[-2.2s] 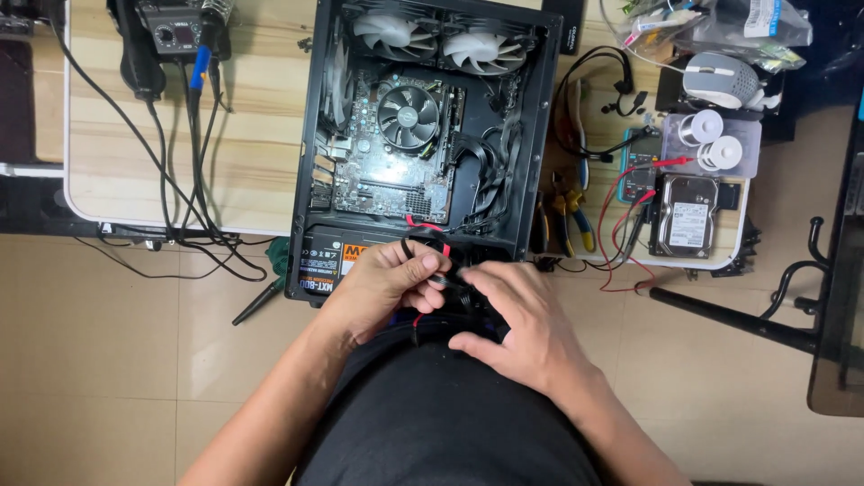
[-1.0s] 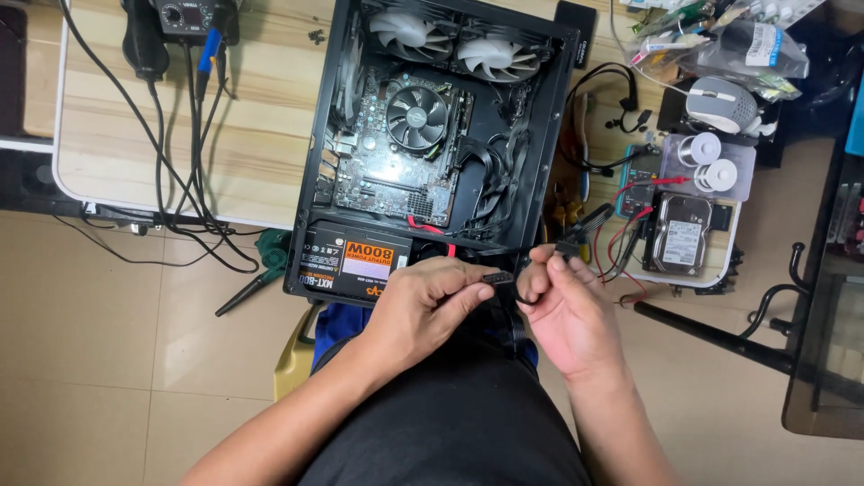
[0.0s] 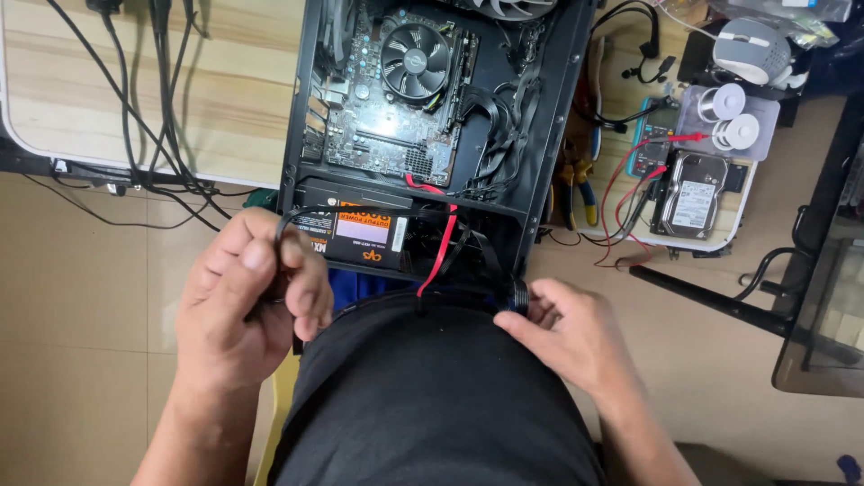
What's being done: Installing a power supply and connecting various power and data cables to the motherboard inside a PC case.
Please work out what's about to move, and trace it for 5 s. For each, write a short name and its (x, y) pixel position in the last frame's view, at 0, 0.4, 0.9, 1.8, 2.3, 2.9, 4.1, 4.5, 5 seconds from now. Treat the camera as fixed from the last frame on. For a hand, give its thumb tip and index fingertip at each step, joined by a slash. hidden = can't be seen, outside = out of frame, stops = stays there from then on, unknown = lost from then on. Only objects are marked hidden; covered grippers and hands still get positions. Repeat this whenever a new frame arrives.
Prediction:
flat black power cable with connectors: (297, 216) (225, 226) (438, 237) (181, 285) (236, 274) (223, 260) (220, 250) (206, 245) (263, 266)
flat black power cable with connectors: (513, 290) (540, 286) (530, 287) (474, 255) (485, 256) (485, 274) (450, 234) (449, 246) (447, 286)
left hand: (263, 254)/(288, 264) (157, 295)/(225, 269) (445, 289)/(424, 287) (77, 296)/(128, 279) (176, 235)/(183, 236) (164, 210)/(159, 200) (155, 189)/(150, 174) (125, 184)/(115, 173) (227, 205)/(232, 198)
right hand: (504, 320)/(524, 315) (562, 306)/(555, 297) (586, 316)/(569, 319) (492, 281)/(493, 265) (509, 270)/(505, 252) (516, 290)/(494, 269) (485, 250)/(476, 260) (482, 268)/(461, 264) (461, 309)/(445, 293)

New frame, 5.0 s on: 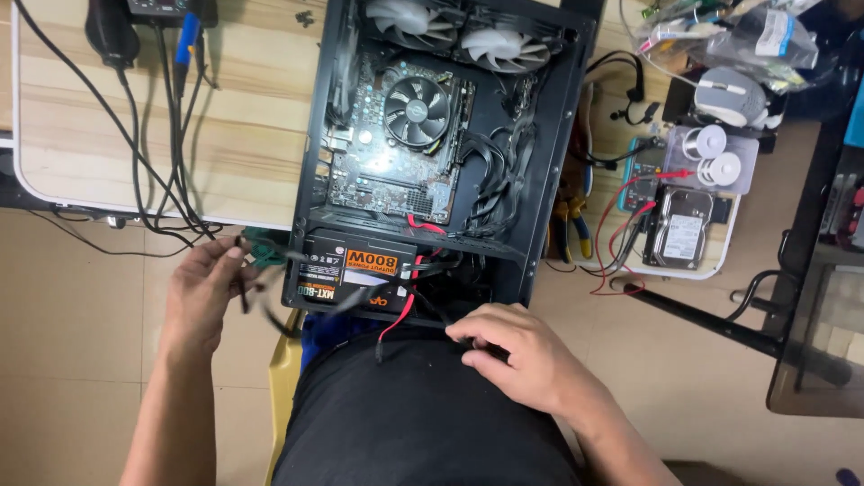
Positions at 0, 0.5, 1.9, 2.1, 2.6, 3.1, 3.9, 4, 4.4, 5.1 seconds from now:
flat black power cable with connectors: (270, 308) (324, 333) (361, 309) (368, 307) (448, 290) (454, 300) (407, 268) (401, 265) (448, 284) (531, 317)
flat black power cable with connectors: (452, 331) (457, 337) (506, 329) (508, 333) (497, 329) (510, 337) (464, 272) (466, 266) hidden hidden
left hand: (237, 250)/(240, 242) (256, 284)/(256, 238) (354, 253)/(354, 257) (365, 258)/(361, 252) (453, 309)/(472, 281) (460, 281)/(473, 278) (433, 249)/(443, 252) (427, 244)/(438, 246) (421, 269)/(431, 264) (523, 331)/(541, 312)
right hand: (466, 353)/(450, 338) (480, 400)/(450, 393) (516, 367)/(504, 348) (514, 367)/(510, 361) (496, 378)/(493, 375) (518, 360)/(509, 353) (476, 280)/(476, 295) (467, 282)/(471, 291) (513, 318)/(525, 317) (542, 329)/(576, 309)

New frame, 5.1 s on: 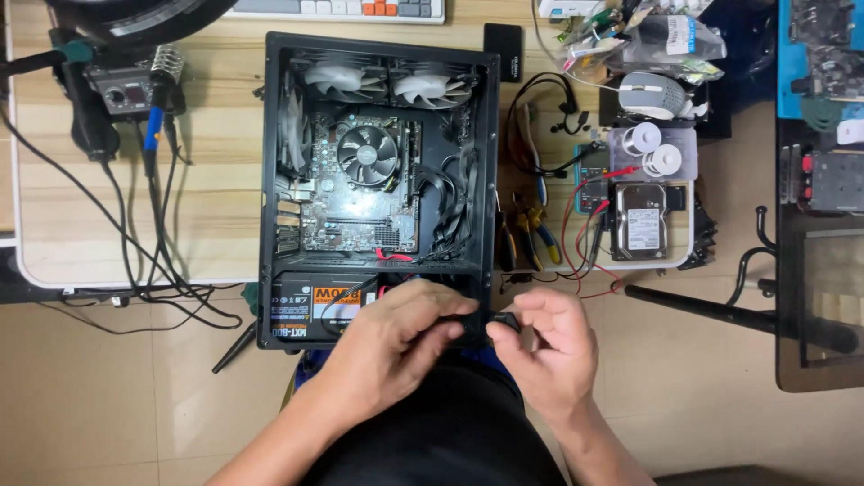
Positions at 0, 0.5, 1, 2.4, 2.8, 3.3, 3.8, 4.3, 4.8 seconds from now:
flat black power cable with connectors: (486, 319) (514, 333) (506, 330) (422, 299) (421, 331) (358, 410) (355, 414) (382, 323) (417, 337)
left hand: (457, 326)/(473, 307) (399, 301)/(413, 287) (359, 386)/(351, 374) (355, 338)/(347, 313) (413, 352)/(412, 320) (349, 415)/(372, 399) (339, 466)/(367, 455) (368, 386)/(368, 335) (380, 375)/(377, 367)
right hand: (493, 328)/(520, 303) (592, 353)/(596, 321) (608, 370)/(610, 361) (423, 288)/(414, 290) (425, 289)/(412, 292) (438, 344)/(431, 343) (422, 320)/(393, 314) (408, 321)/(404, 317) (456, 330)/(452, 334)

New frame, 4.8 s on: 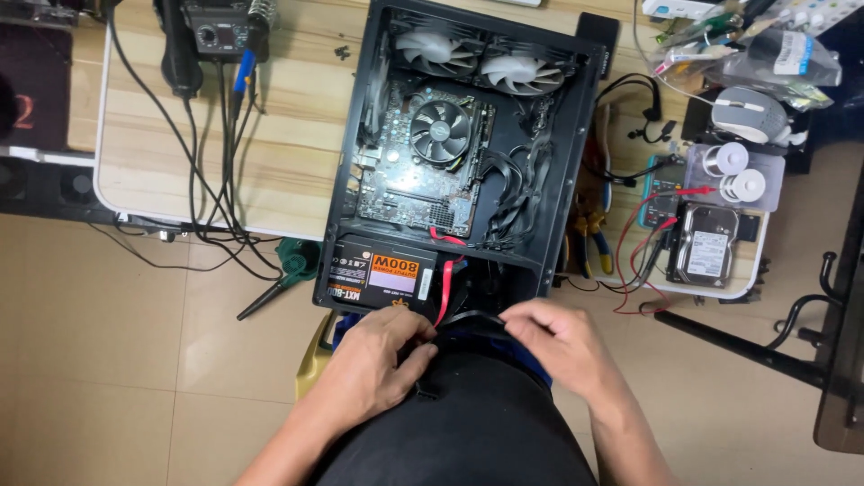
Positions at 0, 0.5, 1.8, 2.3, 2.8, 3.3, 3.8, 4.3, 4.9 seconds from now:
flat black power cable with connectors: (470, 319) (509, 308) (486, 305) (481, 296) (466, 310) (482, 272) (484, 254) (486, 232) (490, 234)
left hand: (431, 349)/(428, 340) (453, 360)/(451, 338) (477, 334)/(490, 285) (469, 333)/(486, 286) (460, 335)/(483, 279) (465, 230)/(476, 227) (471, 235)/(474, 224) (471, 245)/(479, 243) (494, 247)/(496, 248)
right hand: (509, 319)/(501, 322) (559, 295)/(544, 289) (499, 330)/(489, 302) (488, 307)/(492, 317) (477, 296)/(451, 301) (473, 297)/(479, 308) (469, 289)/(483, 293) (462, 290)/(479, 288) (460, 293)/(486, 289)

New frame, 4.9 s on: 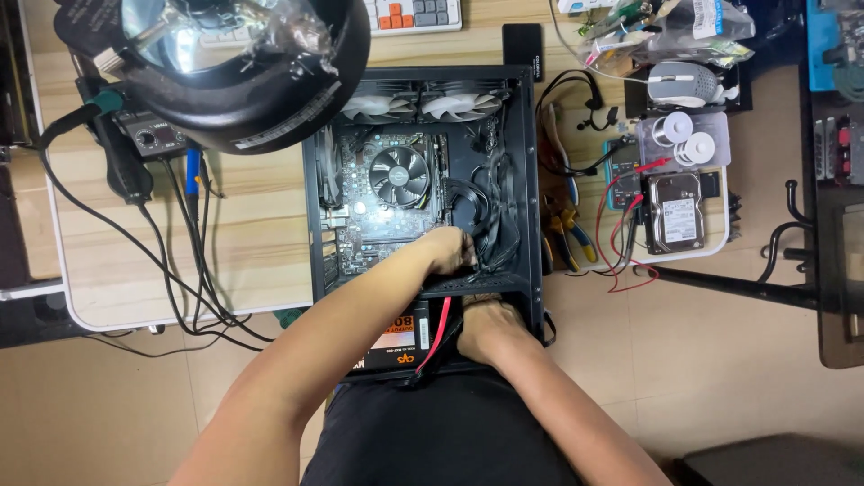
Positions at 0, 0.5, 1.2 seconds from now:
flat black power cable with connectors: (474, 259) (478, 265) (470, 226)
left hand: (480, 266)/(483, 266) (468, 276)/(467, 271) (455, 206)/(457, 214)
right hand: (460, 332)/(483, 318) (475, 330)/(487, 322) (512, 339)/(502, 330)

